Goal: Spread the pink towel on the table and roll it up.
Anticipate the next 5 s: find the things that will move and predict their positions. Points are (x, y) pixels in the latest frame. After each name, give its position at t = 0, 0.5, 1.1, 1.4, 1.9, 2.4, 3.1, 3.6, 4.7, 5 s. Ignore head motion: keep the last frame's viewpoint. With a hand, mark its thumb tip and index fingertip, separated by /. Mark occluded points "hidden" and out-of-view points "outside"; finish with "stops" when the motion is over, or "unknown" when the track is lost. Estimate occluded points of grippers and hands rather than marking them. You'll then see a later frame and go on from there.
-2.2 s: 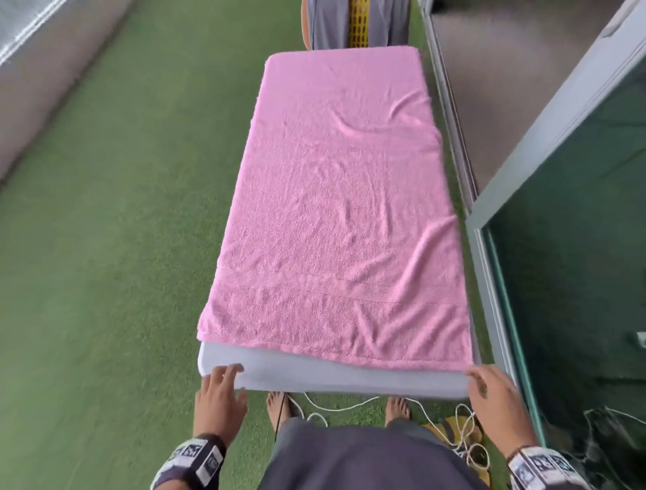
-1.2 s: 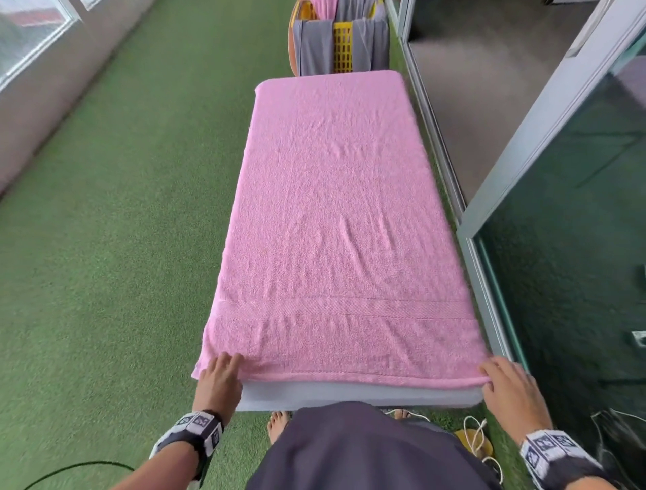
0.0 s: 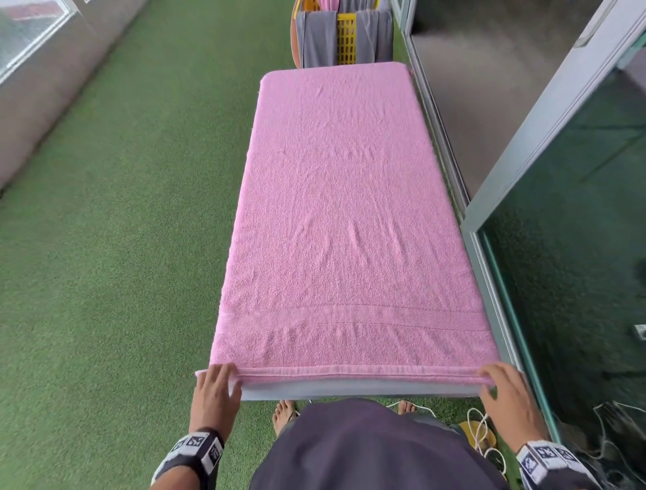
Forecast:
pink towel: (345, 222) (347, 223) (348, 223) (348, 223) (348, 225) (347, 223) (346, 217) (344, 199) (346, 183) (346, 182)
left hand: (239, 396)/(238, 382) (222, 371)/(227, 383) (238, 394)/(240, 369) (226, 381)/(240, 375) (225, 377)/(233, 365) (237, 386)/(241, 370) (226, 385)/(245, 360) (234, 342)/(241, 341) (240, 335)/(251, 321) (238, 319)/(250, 310)
right hand: (481, 394)/(477, 378) (497, 372)/(500, 391) (483, 391)/(477, 368) (490, 381)/(479, 370) (483, 370)/(483, 360) (480, 383)/(468, 370) (473, 380)/(462, 357) (470, 339)/(462, 328) (456, 329)/(451, 318) (461, 315)/(451, 302)

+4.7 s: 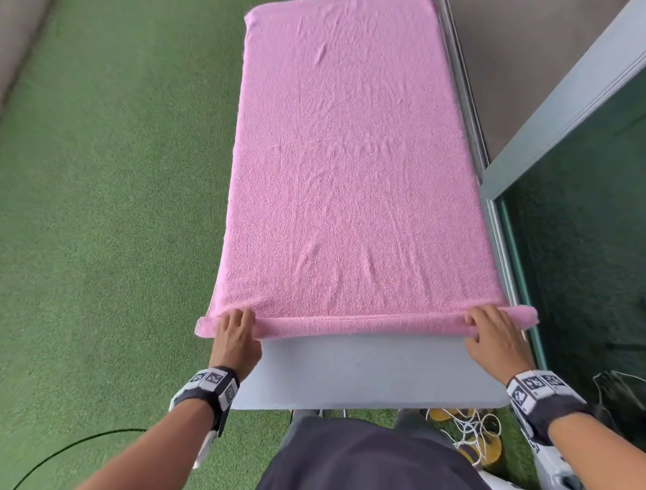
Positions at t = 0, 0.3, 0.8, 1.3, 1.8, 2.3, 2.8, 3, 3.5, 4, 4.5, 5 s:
pink towel: (355, 172) (355, 168) (358, 206) (360, 220) (359, 216) (358, 207) (356, 206) (357, 206) (357, 224) (357, 225) (356, 227) (357, 235)
left hand: (241, 346)/(252, 331) (238, 329)/(250, 317) (239, 391)/(250, 389) (249, 399)/(255, 366) (248, 371)/(255, 367) (248, 350)/(256, 342) (256, 383)/(260, 359) (249, 381)/(259, 367) (238, 375)/(247, 346) (264, 373)/(260, 356) (268, 372)/(258, 344) (265, 376)/(263, 357)
right hand: (475, 340)/(472, 331) (482, 324)/(471, 308) (486, 384)/(479, 372) (491, 397)/(480, 368) (487, 365)/(472, 346) (483, 354)/(472, 346) (473, 370)/(468, 333) (471, 373)/(466, 339) (472, 369)/(470, 341) (468, 369)/(465, 352) (461, 375)/(466, 341) (472, 373)/(467, 341)

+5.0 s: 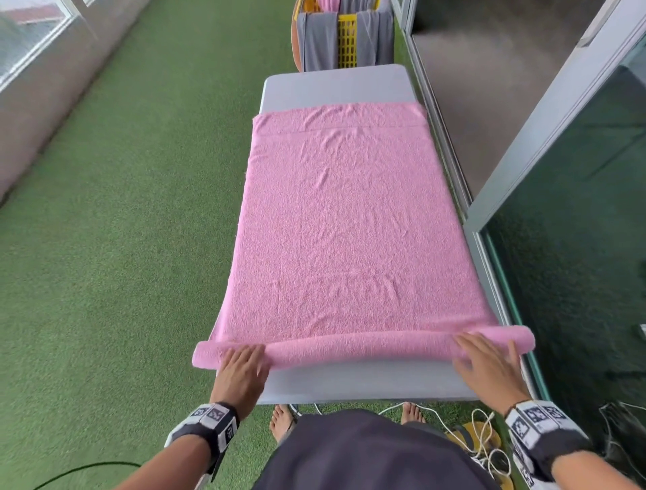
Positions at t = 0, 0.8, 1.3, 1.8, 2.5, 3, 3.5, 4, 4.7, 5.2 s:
pink towel: (350, 235) (350, 251) (350, 257) (352, 261) (352, 253) (353, 257) (353, 262) (355, 271) (359, 301) (360, 314)
left hand: (267, 362)/(265, 349) (263, 361)/(267, 356) (262, 351)/(269, 348) (262, 353)/(263, 351) (283, 350)/(271, 324) (280, 352)/(267, 318) (278, 348)/(268, 319) (272, 358)/(268, 331) (270, 360)/(269, 346) (269, 360)/(262, 350)
right hand: (459, 360)/(452, 332) (460, 362)/(455, 362) (456, 368)/(452, 363) (466, 361)/(453, 358) (443, 338)/(445, 317) (445, 342)/(446, 316) (441, 345)/(439, 318) (446, 350)/(442, 318) (456, 357)/(450, 340) (458, 361)/(453, 345)

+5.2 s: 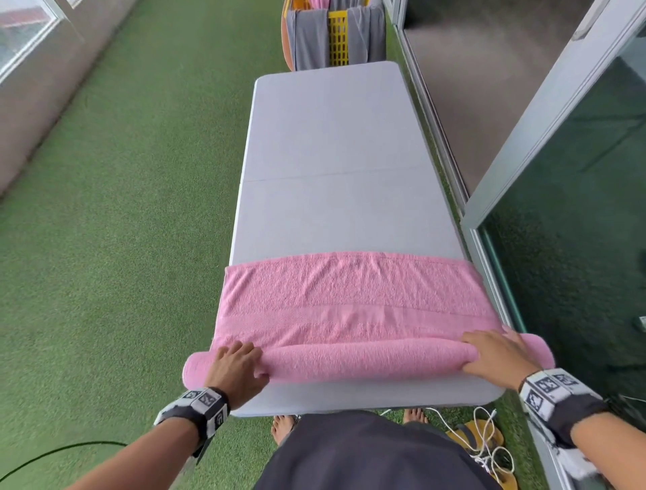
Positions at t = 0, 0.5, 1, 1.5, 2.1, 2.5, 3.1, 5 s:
pink towel: (358, 321) (362, 332) (366, 342) (364, 314) (329, 337) (328, 341) (253, 296) hidden
left hand: (266, 372)/(259, 361) (268, 366)/(265, 349) (271, 364)/(268, 344) (273, 330)/(267, 305) (307, 349)/(297, 350) (300, 420)/(307, 393) outside unknown
right hand: (460, 367)/(453, 350) (467, 360)/(459, 347) (464, 361)/(450, 331) (447, 330)/(452, 315) (329, 347)/(351, 357) (299, 358)/(355, 321) (237, 302)/(273, 278) unknown

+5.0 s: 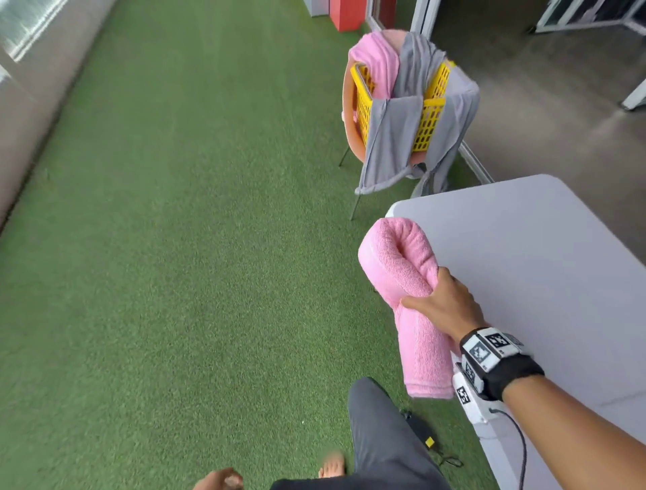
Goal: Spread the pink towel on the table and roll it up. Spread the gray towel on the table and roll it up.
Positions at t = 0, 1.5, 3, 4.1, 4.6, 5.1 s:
gray towel: (391, 141) (391, 141) (399, 116) (441, 53) (504, 37) (431, 56)

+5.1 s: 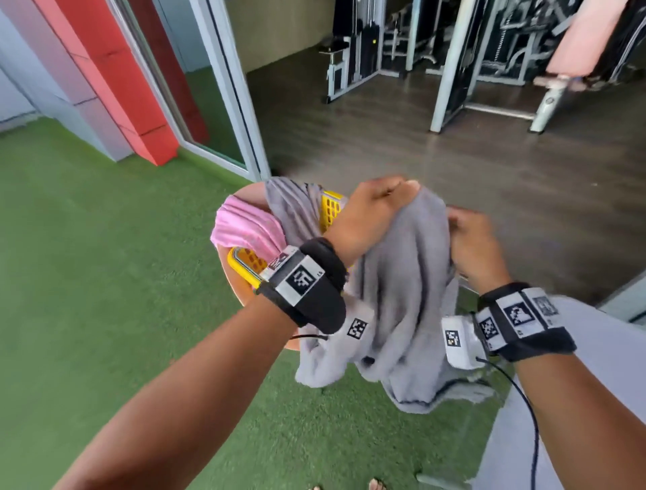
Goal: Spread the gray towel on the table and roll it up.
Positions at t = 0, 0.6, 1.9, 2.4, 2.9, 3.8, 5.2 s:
gray towel: (404, 303) (349, 336) (290, 343) (288, 336) (284, 347) (274, 337) (284, 337)
left hand: (414, 186)/(396, 204) (309, 285)/(303, 298) (296, 256)/(297, 268) (289, 260)/(285, 279) (305, 275)/(305, 291) (299, 273)/(279, 290) (311, 277)/(303, 295)
right hand: (435, 226)/(417, 229) (395, 271)/(391, 270) (318, 302)/(329, 315) (321, 284)/(317, 294) (305, 270)/(305, 284) (319, 256)/(316, 269) (314, 265)/(296, 261)

